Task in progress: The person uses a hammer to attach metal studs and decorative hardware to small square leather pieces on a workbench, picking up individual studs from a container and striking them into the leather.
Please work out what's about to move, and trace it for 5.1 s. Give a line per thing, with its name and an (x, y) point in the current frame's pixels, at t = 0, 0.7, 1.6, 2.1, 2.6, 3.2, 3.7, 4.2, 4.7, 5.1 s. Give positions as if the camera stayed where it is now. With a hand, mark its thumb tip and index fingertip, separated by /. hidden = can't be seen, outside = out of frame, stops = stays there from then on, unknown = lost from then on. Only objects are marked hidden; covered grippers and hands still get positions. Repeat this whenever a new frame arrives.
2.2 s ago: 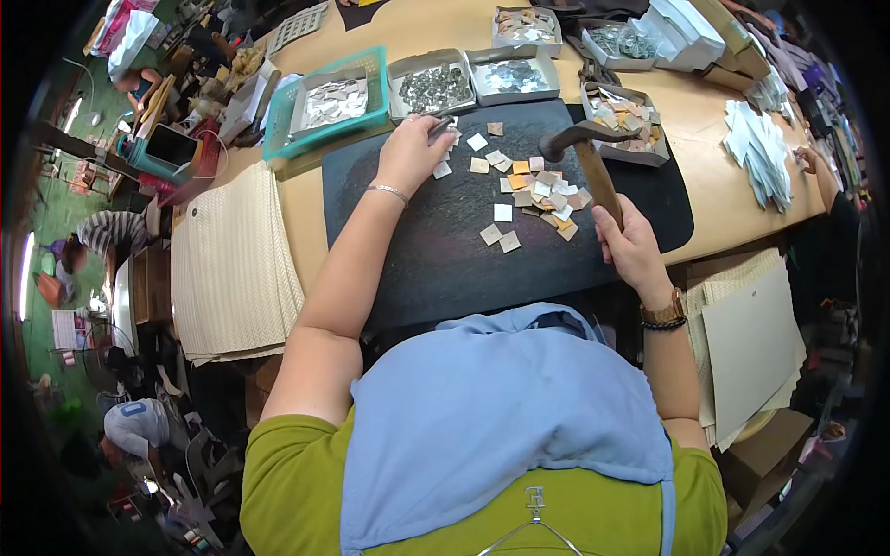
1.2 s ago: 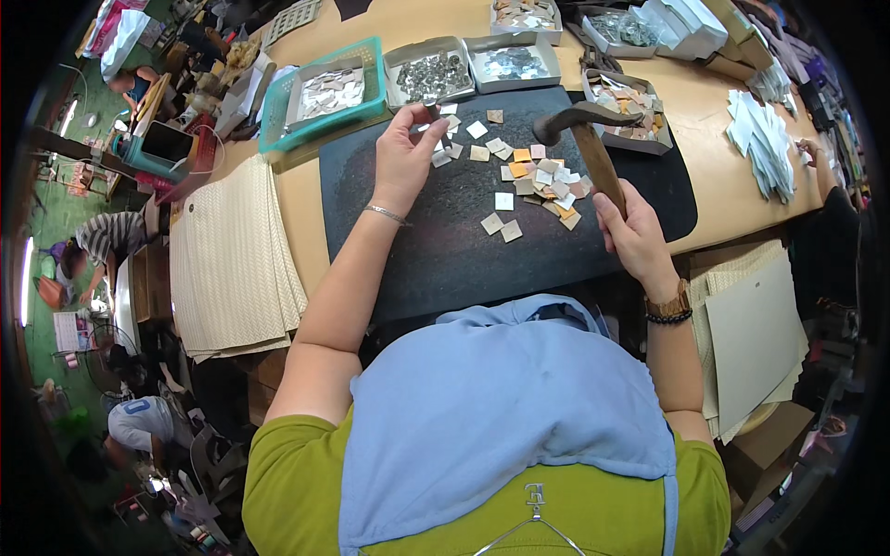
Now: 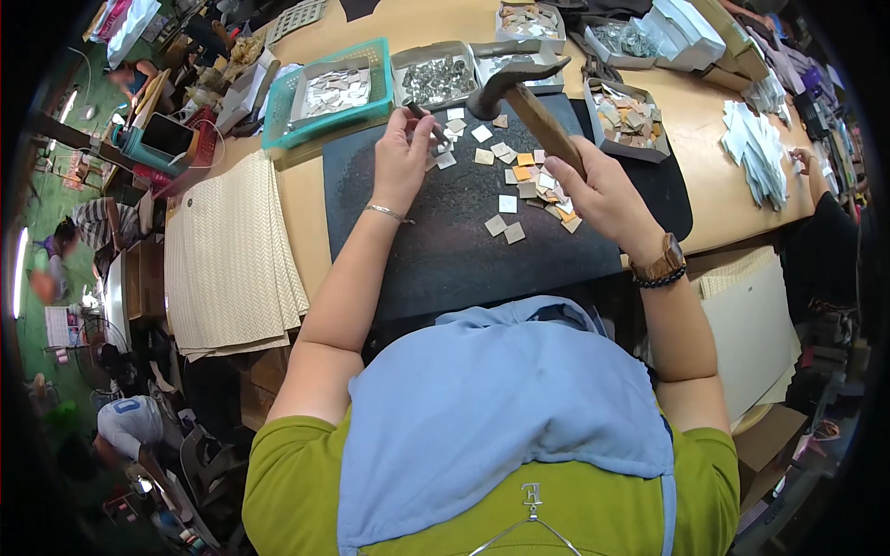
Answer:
wooden-handled hammer: (535, 114) (529, 160) (502, 101) (498, 62) (486, 80) (533, 59) (497, 77) (548, 118) (569, 118) (565, 109)
dark metal punch: (419, 114) (422, 118) (410, 111) (417, 108) (412, 104) (447, 87) (439, 86) (451, 115) (444, 107) (448, 104)
left hand: (428, 117)/(427, 118) (435, 124)/(432, 117) (423, 113)/(422, 114) (430, 112)/(421, 111) (428, 109)/(418, 108) (458, 94)/(448, 91) (451, 92)/(439, 93) (459, 121)/(445, 124) (451, 112)/(447, 107) (462, 110)/(452, 104)
right hand: (549, 162)/(556, 160) (544, 200)/(555, 198) (515, 149)/(524, 151) (511, 115)/(518, 110) (500, 122)/(511, 125) (540, 106)/(543, 104) (513, 117)/(528, 120) (558, 160)/(563, 166) (575, 160)/(577, 165) (573, 156)/(574, 163)

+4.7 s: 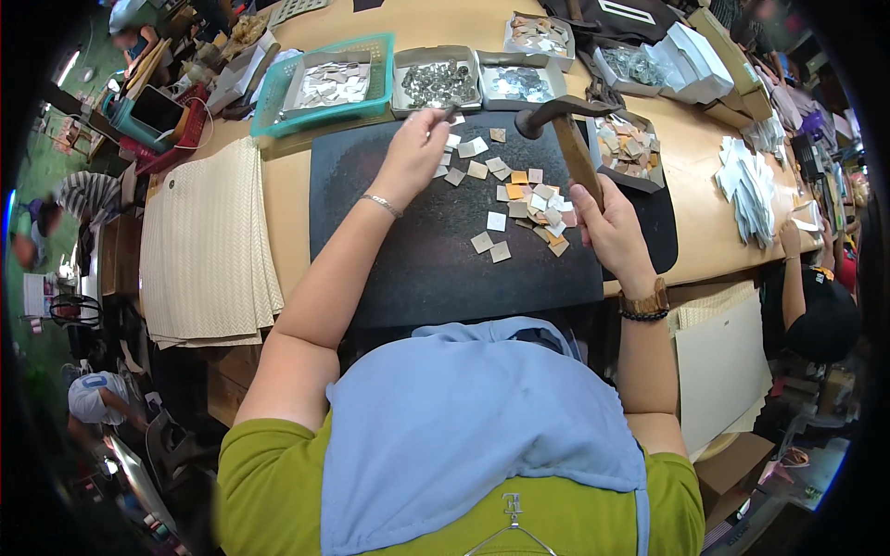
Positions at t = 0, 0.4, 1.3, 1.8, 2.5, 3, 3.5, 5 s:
wooden-handled hammer: (572, 142) (570, 133) (512, 119) (530, 151) (498, 104) (527, 148) (528, 184) (557, 142)
dark metal punch: (445, 114) (450, 111) (469, 134) (435, 106) (457, 115) (432, 118) (435, 117) (458, 132)
left hand: (451, 120)/(448, 114) (463, 119)/(454, 112) (475, 136)/(466, 132) (448, 112)/(442, 115) (461, 125)/(450, 118) (450, 118)/(439, 121) (451, 114)/(444, 122) (471, 144)/(457, 141)
right hand: (573, 186)/(572, 190) (571, 182)/(570, 188) (529, 164)/(547, 161) (538, 192)/(551, 199) (516, 149)/(529, 145) (537, 191)/(547, 191) (538, 219)/(552, 215) (570, 189)/(578, 183)

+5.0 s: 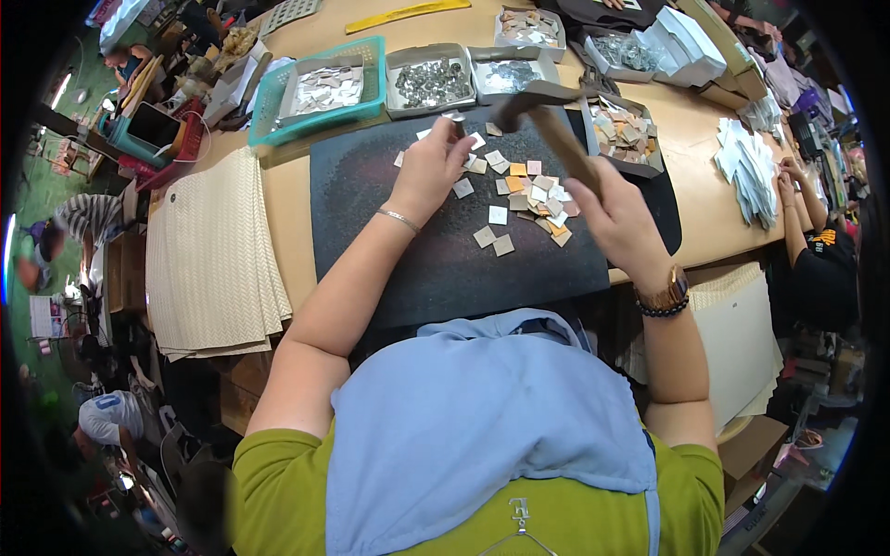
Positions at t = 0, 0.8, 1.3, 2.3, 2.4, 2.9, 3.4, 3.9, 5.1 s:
wooden-handled hammer: (555, 132) (703, 209) stops
dark metal punch: (456, 128) (375, 115) (385, 113) (407, 143) (409, 146) (470, 170) (445, 151) stops
pile of white, tan and orange leather squares: (535, 196) (535, 196) (535, 196) (535, 201) (538, 201) (517, 192) (518, 203) (547, 198) (534, 189)
left hand: (469, 139)/(456, 137) (385, 112)/(396, 118) (398, 109)/(403, 113) (425, 171)/(405, 159) (424, 173)/(408, 161) (483, 183)/(478, 175) (461, 157)/(455, 153) stops
right hand: (571, 179)/(579, 172) (586, 146)/(592, 130) (458, 122)/(462, 113) (539, 263)/(571, 178) (535, 261)/(570, 175) (500, 225)/(509, 129) (500, 244)/(499, 200) (559, 113)/(565, 114) (507, 226)/(507, 208)

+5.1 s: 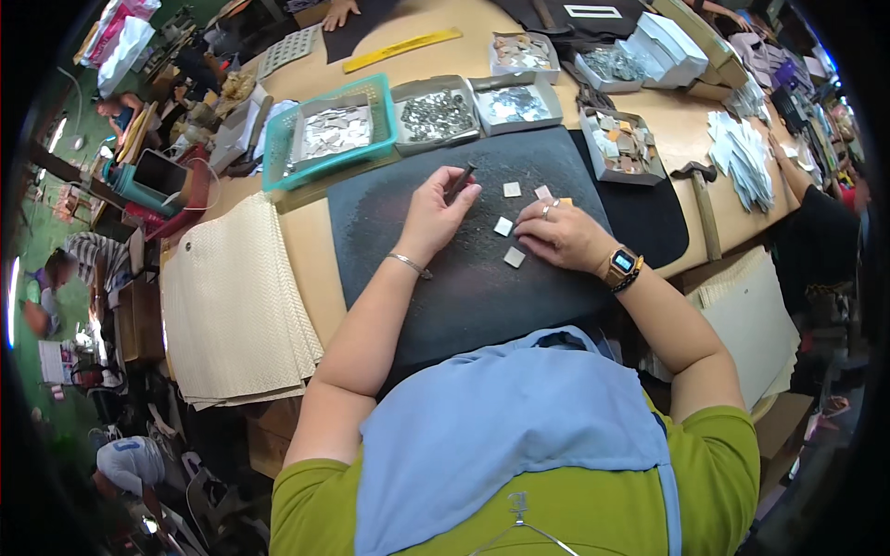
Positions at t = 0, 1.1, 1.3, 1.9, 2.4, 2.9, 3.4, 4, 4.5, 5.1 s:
pile of white, tan and orange leather squares: (545, 211) (539, 216) (549, 213) (560, 229) (560, 223) (562, 225) (571, 224) (582, 224) (611, 191) (616, 129)
right hand: (525, 250)/(522, 233) (523, 247)/(523, 233) (536, 239)/(538, 231) (543, 245)/(549, 208) (550, 244)/(553, 226) (547, 228)/(554, 213) (556, 228)/(562, 205) (560, 224)/(589, 190) (600, 181)/(607, 182) (619, 128)/(623, 129)

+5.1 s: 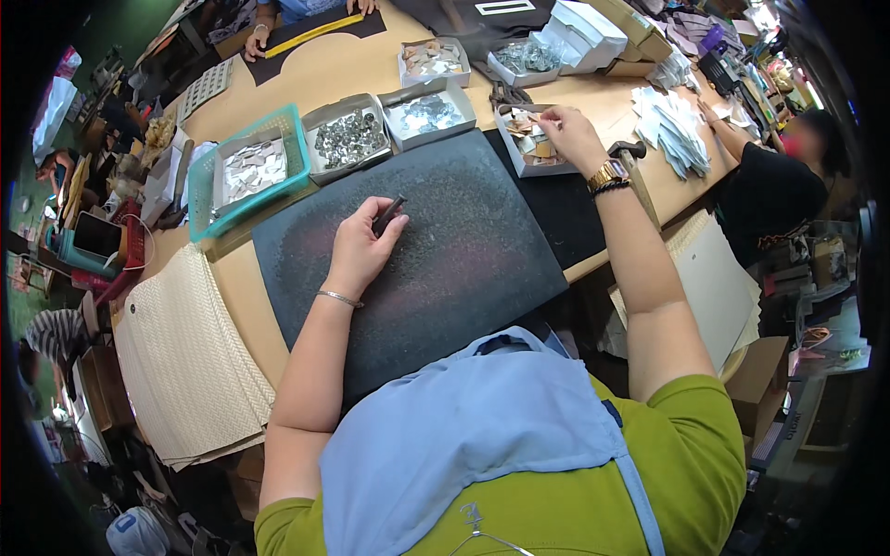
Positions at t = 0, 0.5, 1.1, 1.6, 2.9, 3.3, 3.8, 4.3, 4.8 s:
dark metal punch: (388, 214) (390, 217) (398, 223) (396, 221) (396, 218) (391, 211) (384, 210) (457, 240) (446, 269)
handful of pale leather squares: hidden hidden (426, 62) (431, 59) (432, 19) (428, 185) (452, 219) (476, 233) (478, 232)
left hand: (405, 218)/(395, 210) (405, 220)/(395, 213) (410, 224)/(400, 217) (410, 223)/(400, 215) (409, 221)/(398, 212) (406, 216)/(396, 209) (400, 212)/(392, 205) (467, 257)/(460, 232) (454, 277)/(452, 262)
right hand: (538, 121)/(543, 121) (464, 65)/(472, 56) (414, 61)/(430, 48) (432, 49)/(441, 46) (436, 27)/(440, 27) (436, 190)/(442, 180) (467, 263)/(463, 205) (509, 262)/(502, 234) (504, 239)/(505, 233)

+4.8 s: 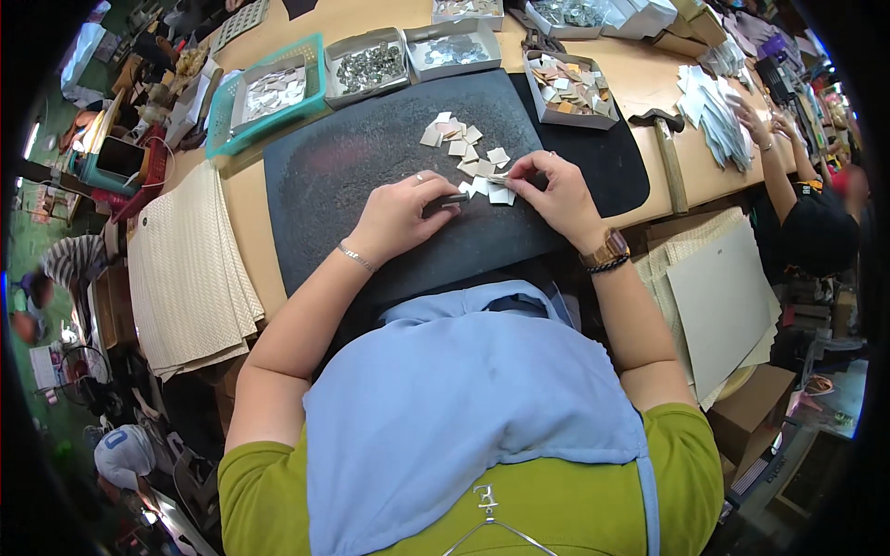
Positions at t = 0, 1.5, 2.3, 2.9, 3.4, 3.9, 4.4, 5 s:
wooden-handled hammer: (669, 152) (647, 128) (593, 112) (615, 136) (610, 155) (583, 192) (580, 200) (600, 189)
dark metal punch: (446, 202) (499, 99) (484, 95) (518, 145) (520, 133) (487, 172) (490, 215) (482, 188)
left hand: (454, 211)/(454, 195) (505, 108)/(499, 98) (499, 110)/(491, 102) (519, 162)/(514, 147) (527, 153)/(515, 140) (495, 191)/(487, 174) (495, 231)/(490, 210) (489, 207)/(492, 190)
right hand: (513, 180)/(516, 174) (637, 162)/(628, 156) (595, 169)/(595, 161) (615, 192)/(609, 176) (611, 210)/(615, 191) (591, 242)/(593, 229) (589, 249)/(590, 238) (599, 246)/(594, 233)

